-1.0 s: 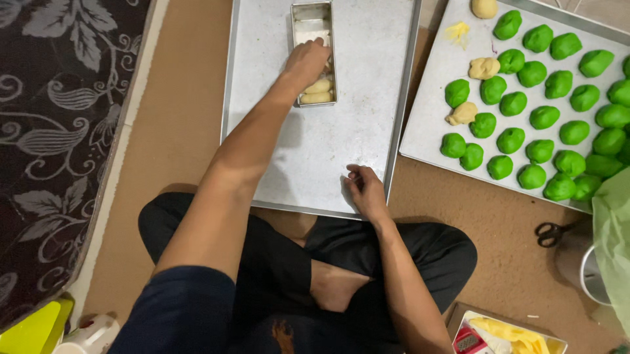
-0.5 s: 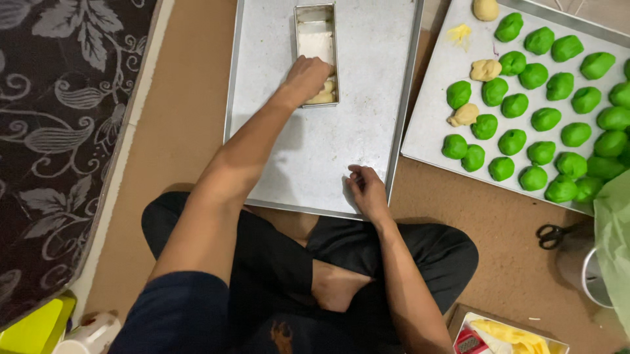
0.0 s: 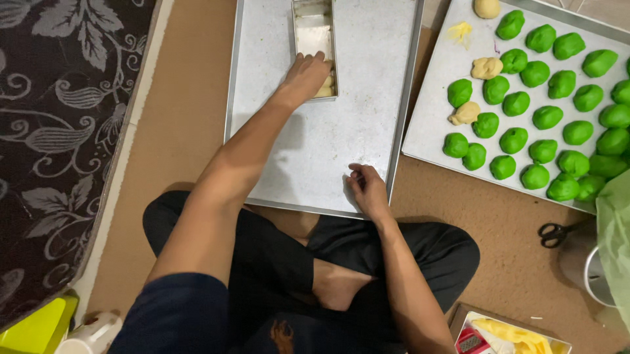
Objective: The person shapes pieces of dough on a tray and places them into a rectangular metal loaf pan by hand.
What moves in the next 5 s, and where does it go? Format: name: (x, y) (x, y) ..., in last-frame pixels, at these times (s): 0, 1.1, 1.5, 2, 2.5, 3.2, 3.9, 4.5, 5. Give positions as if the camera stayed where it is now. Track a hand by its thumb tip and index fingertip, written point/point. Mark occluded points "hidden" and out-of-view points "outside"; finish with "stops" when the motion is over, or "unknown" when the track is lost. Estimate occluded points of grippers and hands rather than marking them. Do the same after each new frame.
rectangular metal loaf pan: (314, 48) (314, 47) (312, 46) (313, 47) (311, 46) (314, 48) (321, 69) (319, 58) (319, 58)
pale lump of dough: (486, 68) (486, 68) (486, 68) (486, 68) (486, 68) (486, 68) (489, 59) (390, 167) (350, 215)
left hand: (306, 79)/(324, 80) (295, 66)/(303, 74) (319, 57)/(327, 56) (304, 55)/(314, 60) (297, 63)/(307, 69) (339, 75)/(326, 65) (331, 130)/(331, 123) (389, 158)/(393, 151) (342, 202)/(343, 205)
right hand: (349, 182)/(349, 171) (350, 182)/(350, 172) (350, 181)/(350, 171) (351, 181)/(350, 171) (350, 181)/(350, 172) (354, 180)/(352, 170) (485, 65)/(496, 50) (385, 169)/(401, 152) (351, 221)/(354, 211)

